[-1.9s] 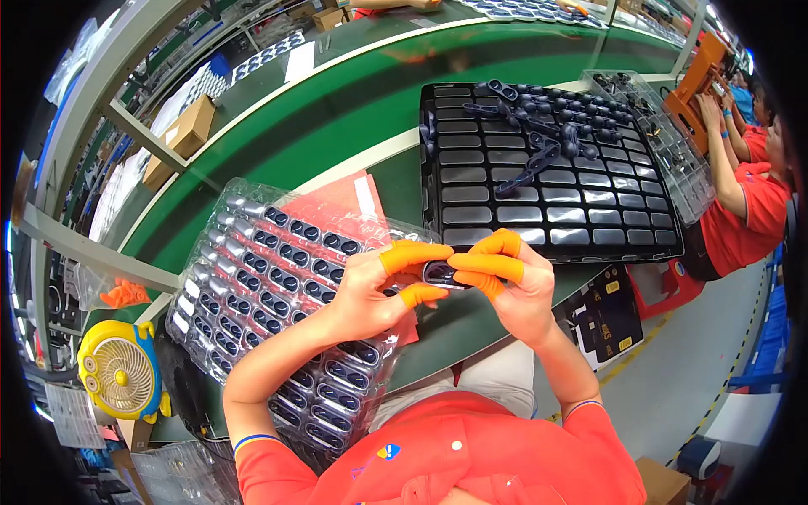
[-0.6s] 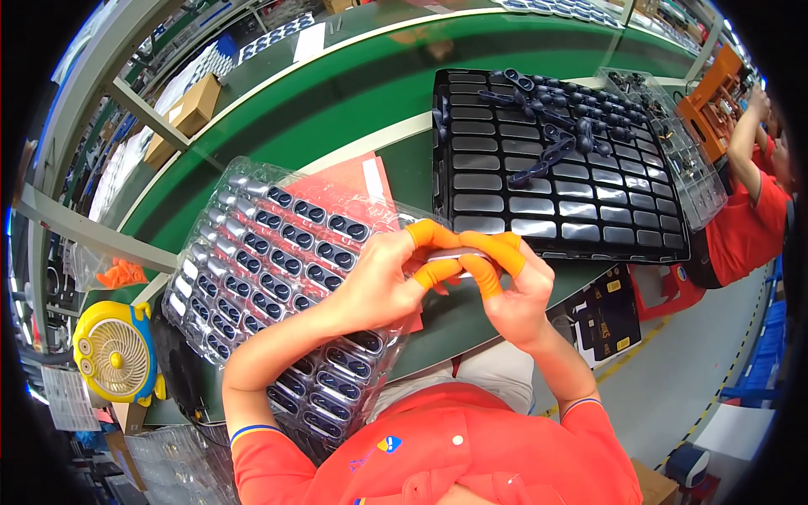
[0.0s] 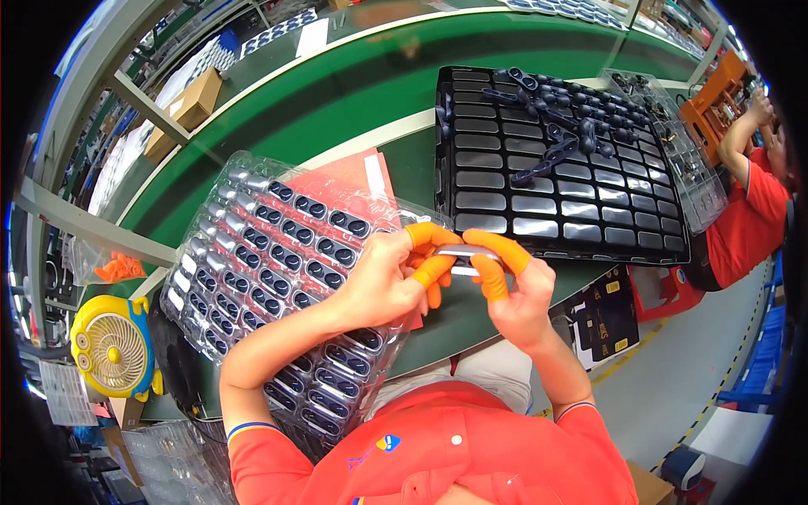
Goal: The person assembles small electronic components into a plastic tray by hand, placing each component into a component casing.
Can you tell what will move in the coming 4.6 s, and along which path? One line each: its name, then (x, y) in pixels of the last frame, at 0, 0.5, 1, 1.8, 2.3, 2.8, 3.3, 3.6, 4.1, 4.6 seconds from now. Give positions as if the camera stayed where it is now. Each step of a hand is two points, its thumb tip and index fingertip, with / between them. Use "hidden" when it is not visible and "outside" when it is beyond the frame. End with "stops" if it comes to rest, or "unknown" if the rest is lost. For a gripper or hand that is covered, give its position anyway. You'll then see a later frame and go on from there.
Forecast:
silver oval casing with dark insert: (465, 255) (453, 254) (461, 249) (467, 277) (312, 269) (194, 316) hidden hidden hidden hidden
silver oval casing: hidden hidden hidden hidden hidden (220, 260) (216, 248) (214, 241) (437, 230) (453, 239)
dark blue oval insert: hidden hidden hidden hidden hidden hidden hidden (512, 209) (458, 217) (458, 239)
left hand: (445, 262)/(455, 247) (445, 262)/(447, 239) (458, 271)/(455, 262) (448, 271)/(457, 244) (308, 285)/(309, 250) (191, 321)/(193, 304) (222, 254)/(210, 251) (224, 255)/(217, 232) (427, 248)/(443, 211) (444, 256)/(460, 214)
right hand: (473, 260)/(471, 233) (478, 262)/(463, 236) (475, 254)/(468, 229) (456, 261)/(456, 261) (483, 222)/(496, 176) (546, 185)/(540, 165) (541, 192)/(537, 169) (518, 219)/(514, 195) (464, 227)/(466, 194) (475, 243)/(475, 224)

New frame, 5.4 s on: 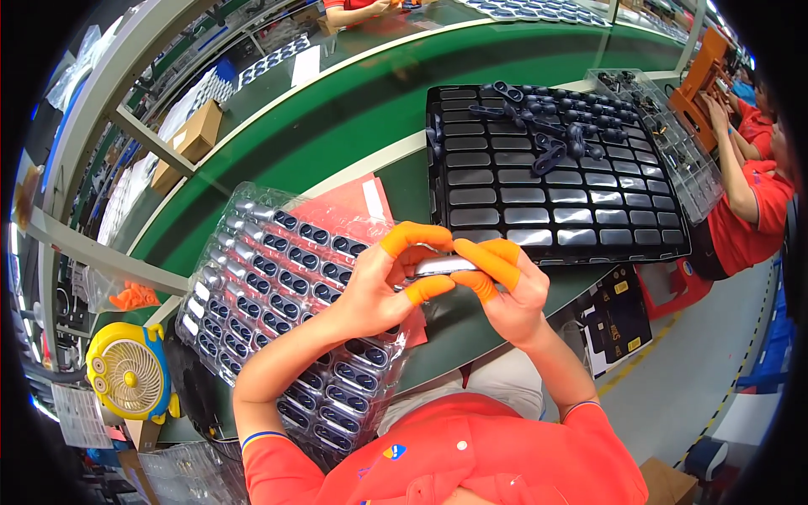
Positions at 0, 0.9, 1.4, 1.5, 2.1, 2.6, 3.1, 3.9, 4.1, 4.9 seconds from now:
silver oval casing: (444, 266) (456, 260) (450, 261) (453, 261) (464, 278) (477, 253) (237, 265) hidden hidden hidden
dark blue oval insert: (444, 270) (455, 256) (449, 254) (452, 255) (465, 281) (473, 252) (235, 265) hidden hidden hidden
silver oval casing: hidden hidden hidden hidden hidden hidden hidden hidden (220, 254) (452, 243)
dark blue oval insert: hidden hidden hidden hidden hidden hidden hidden (554, 164) (546, 172) (505, 214)
left hand: (444, 270)/(448, 240) (437, 264)/(438, 255) (437, 261)/(439, 245) (440, 266)/(443, 240) (447, 287)/(454, 260) (454, 271)/(452, 217) (226, 278)/(233, 251) (244, 257)/(232, 253) (228, 260)/(220, 250) (445, 259)/(461, 225)
right hand: (456, 278)/(465, 239) (465, 259)/(458, 240) (467, 255)/(459, 231) (467, 258)/(463, 227) (462, 271)/(459, 276) (477, 251)/(465, 231) (483, 231)/(485, 197) (568, 175)/(567, 151) (553, 167)/(546, 148) (515, 218)/(507, 194)

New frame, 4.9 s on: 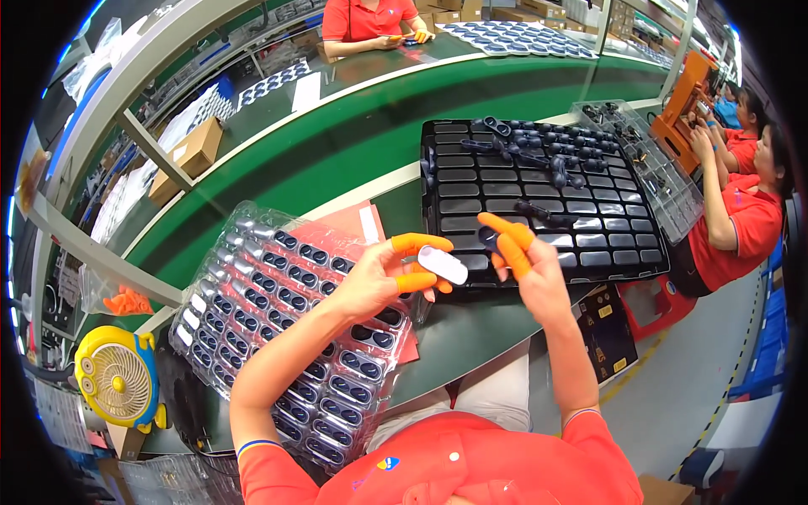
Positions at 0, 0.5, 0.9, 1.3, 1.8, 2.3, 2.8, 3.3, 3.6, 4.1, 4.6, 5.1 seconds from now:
silver oval casing: (442, 265) (438, 282) (439, 286) (450, 295) (450, 288) (454, 290) (452, 287) (454, 302) (456, 299) (452, 310) (451, 289) (465, 288)
dark blue oval insert: (490, 239) (465, 258) (477, 271) (464, 291) (450, 285) (454, 288) hidden hidden hidden hidden (451, 286) (465, 286)
left hand: (435, 279)/(450, 249) (431, 273)/(442, 249) (435, 297)/(444, 251) (441, 309)/(454, 271) (443, 302)/(451, 266) (440, 308)/(449, 275) (437, 294)/(447, 269) (446, 314)/(445, 291) (454, 309)/(454, 287) (455, 312)/(449, 301) (444, 295)/(447, 285) (451, 307)/(461, 277)
right hand: (498, 242)/(491, 221) (473, 259)/(468, 245) (483, 267)/(482, 244) (470, 276)/(469, 262) (459, 284)/(459, 265) (454, 284)/(459, 264) (454, 302)/(467, 266) (455, 305)/(458, 280) (464, 298)/(465, 272) (455, 316)/(452, 290) (465, 281)/(457, 265) (485, 266)/(466, 262)

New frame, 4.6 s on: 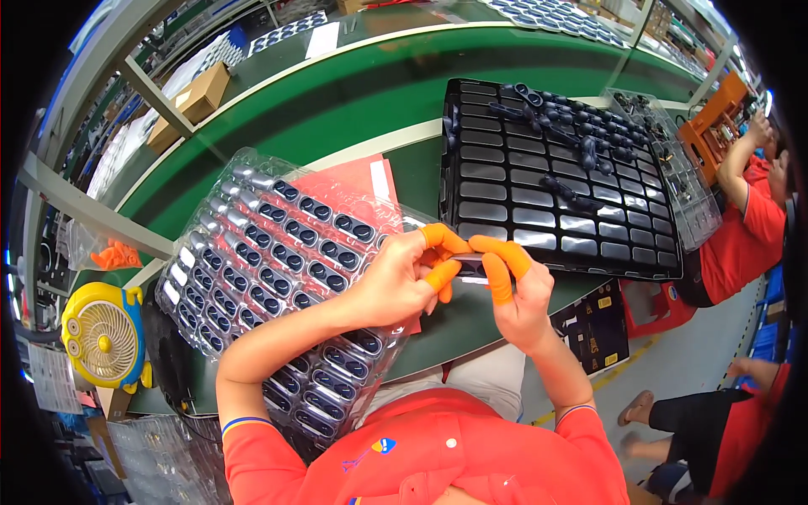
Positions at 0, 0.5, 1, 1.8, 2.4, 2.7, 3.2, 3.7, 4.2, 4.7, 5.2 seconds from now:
silver oval casing: (468, 263) (485, 263) (492, 282) (476, 298) (477, 294) (477, 251) (220, 230) hidden hidden hidden hidden
dark blue oval insert: (468, 259) (485, 261) (492, 280) (477, 299) (478, 295) (476, 250) (220, 230) hidden hidden hidden hidden
silver oval casing: hidden hidden hidden hidden hidden hidden hidden hidden (230, 203) (370, 191) (468, 252)
dark blue oval insert: hidden hidden hidden hidden hidden hidden hidden hidden (532, 185) (535, 185) (500, 234)
left hand: (459, 268)/(464, 257) (467, 283)/(481, 251) (454, 270)/(463, 229) (456, 289)/(463, 273) (459, 285)/(472, 254) (466, 277)/(469, 230) (217, 244)/(221, 221) (244, 205)/(236, 207) (235, 210)/(224, 201) (356, 201)/(366, 167) (458, 271)/(471, 235)
right hand: (486, 256)/(479, 236) (509, 242)/(488, 235) (523, 243)/(483, 248) (475, 273)/(464, 286) (467, 258)/(456, 283) (486, 254)/(484, 232) (574, 201)/(582, 174) (558, 201)/(561, 189) (538, 199)/(545, 180) (530, 203)/(544, 176) (518, 239)/(520, 216)

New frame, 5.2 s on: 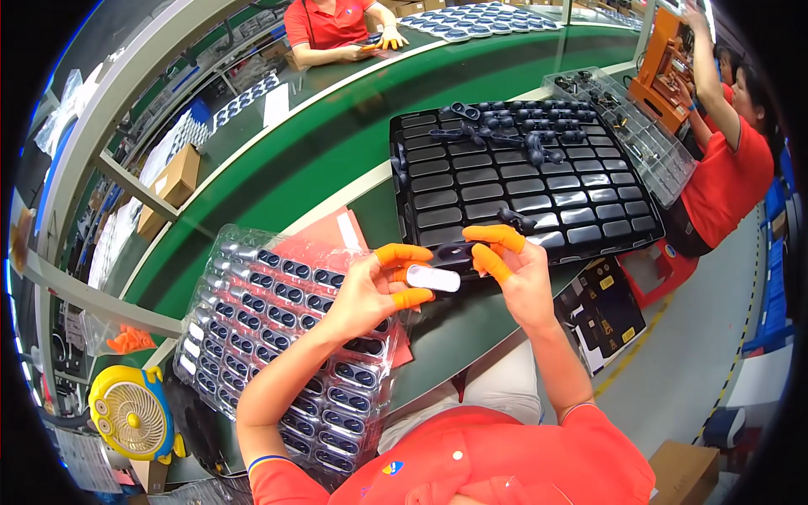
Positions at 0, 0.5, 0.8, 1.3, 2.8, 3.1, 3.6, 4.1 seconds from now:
silver oval casing: (433, 278) (437, 293) (436, 291) (437, 288) (440, 283) (436, 295) (454, 295) (444, 309)
dark blue oval insert: (456, 254) (453, 295) (437, 289) (437, 286) (440, 281) (436, 291) (454, 294) hidden
left hand: (427, 297)/(433, 261) (432, 307)/(440, 272) (431, 305)/(437, 270) (430, 306)/(432, 265) (432, 289)/(431, 275) (428, 296)/(424, 289) (421, 288)/(416, 265) (423, 310)/(432, 293)
right hand: (473, 254)/(472, 232) (456, 279)/(453, 263) (437, 285)/(437, 266) (449, 287)/(454, 272) (451, 279)/(446, 258) (447, 283)/(435, 276) (471, 256)/(445, 270) (433, 286)/(439, 307)

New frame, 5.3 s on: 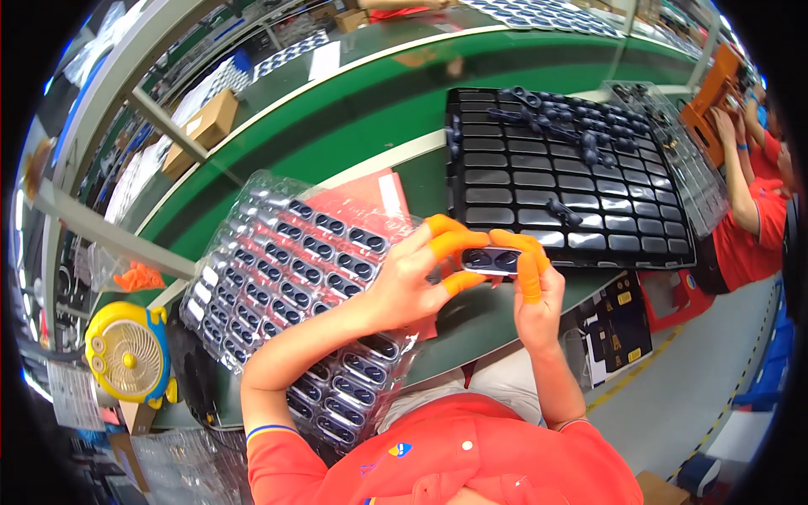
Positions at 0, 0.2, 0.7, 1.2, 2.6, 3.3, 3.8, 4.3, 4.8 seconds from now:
silver oval casing: (491, 261) (457, 231) (246, 228) hidden hidden hidden hidden hidden hidden
dark blue oval insert: (491, 259) (457, 231) (246, 228) hidden hidden hidden hidden hidden hidden
silver oval casing: hidden hidden hidden (239, 221) (311, 176) (500, 249) (499, 254) (504, 258) (500, 268)
dark blue oval insert: hidden hidden hidden hidden (578, 222) (526, 234) (519, 240) (506, 254) (502, 263)
left hand: (473, 276)/(483, 238) (432, 242)/(440, 205) (236, 240)/(240, 217) (240, 228)/(245, 206) (310, 199)/(317, 157) (493, 261)/(508, 225) (494, 268)/(503, 234) (496, 274)/(507, 234) (495, 282)/(514, 245)
right hand: (520, 257)/(496, 236) (542, 246)/(533, 217) (747, 397)/(753, 346) (741, 438)/(755, 416) (591, 240)/(598, 227) (536, 244)/(540, 225) (532, 248)/(533, 229) (523, 261)/(530, 243) (518, 272)/(527, 251)

